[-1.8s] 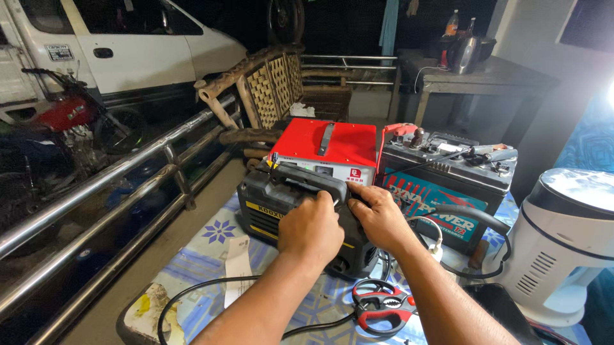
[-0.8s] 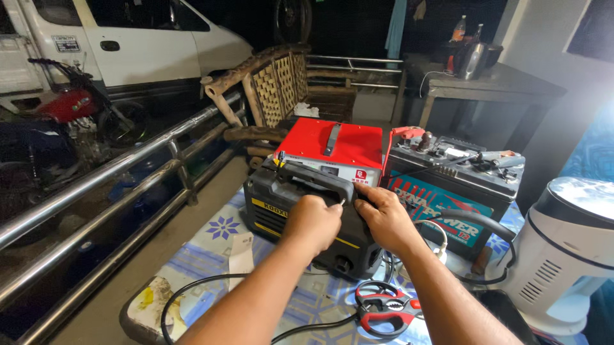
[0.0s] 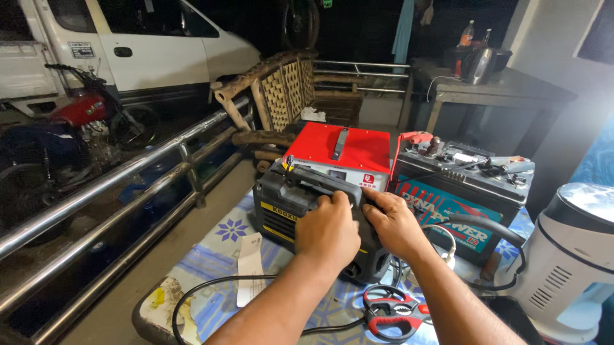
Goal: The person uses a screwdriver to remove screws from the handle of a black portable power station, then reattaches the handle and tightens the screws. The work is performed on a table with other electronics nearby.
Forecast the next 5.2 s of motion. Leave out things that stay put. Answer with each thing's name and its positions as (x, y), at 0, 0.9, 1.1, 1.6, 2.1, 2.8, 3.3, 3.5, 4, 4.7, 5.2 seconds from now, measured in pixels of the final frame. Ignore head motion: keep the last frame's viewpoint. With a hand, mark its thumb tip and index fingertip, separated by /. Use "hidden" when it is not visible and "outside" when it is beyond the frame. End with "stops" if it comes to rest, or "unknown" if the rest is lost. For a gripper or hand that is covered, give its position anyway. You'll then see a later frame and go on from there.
dark-handled screwdriver: hidden (348, 207) (343, 210) (340, 218) (346, 211) (336, 219) (297, 181) (287, 198) (291, 195) (291, 190) (329, 231)
left hand: (353, 220)/(338, 205) (349, 211)/(338, 220) (347, 208)/(336, 219) (342, 206)/(339, 219) (347, 207)/(341, 219) (340, 207)/(335, 227) (317, 179)/(313, 181) (308, 191)/(305, 189) (313, 192)/(315, 191) (312, 190)/(315, 189) (338, 237)/(332, 215)
right hand: (366, 208)/(362, 190) (365, 209)/(363, 190) (364, 209)/(362, 191) (364, 208)/(362, 188) (366, 209)/(365, 190) (364, 209)/(363, 191) (361, 220)/(360, 198) (358, 226)/(356, 201) (343, 208)/(349, 203) (357, 192)/(358, 194) (382, 244)/(400, 213)

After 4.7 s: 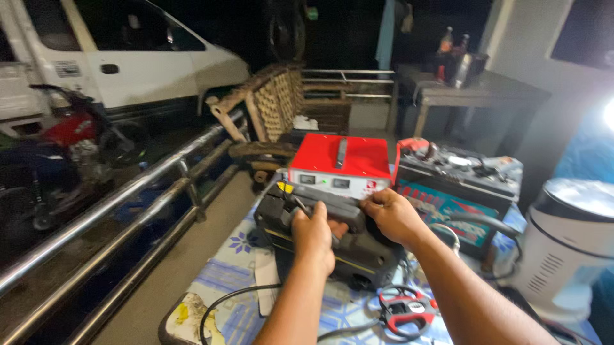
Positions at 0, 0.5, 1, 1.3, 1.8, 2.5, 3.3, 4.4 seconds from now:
black and yellow portable machine with handle: (326, 235) (330, 237) (329, 232) (326, 237) (322, 251) (324, 247) (324, 249) (314, 249)
dark-handled screwdriver: (300, 207) (340, 245) (325, 273) (327, 220) (304, 187) (298, 188) (299, 194) (302, 203)
left hand: (321, 206)/(322, 205) (349, 250)/(341, 229) (332, 283)/(319, 259) (327, 232)/(323, 218) (302, 195)/(299, 184) (296, 196)/(293, 187) (295, 202)/(292, 193) (306, 210)/(305, 200)
right hand: (363, 205)/(362, 207) (391, 253)/(404, 222) (370, 261)/(403, 212) (372, 261)/(396, 214) (381, 253)/(388, 220) (387, 248)/(384, 225) (383, 251)/(392, 225) (359, 227)/(372, 195)

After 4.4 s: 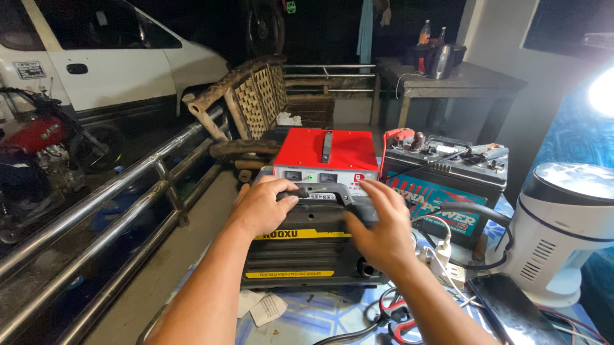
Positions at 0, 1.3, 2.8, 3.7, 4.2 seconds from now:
dark-handled screwdriver: (291, 195) (436, 206) (418, 222) (403, 224) (408, 218)
left hand: (295, 201)/(293, 191) (308, 212)/(288, 186) (321, 230)/(295, 179) stops
right hand: (351, 216)/(363, 182) (422, 215)/(417, 207) (401, 224)/(412, 211) (396, 229)/(399, 211) (397, 219)/(407, 210)

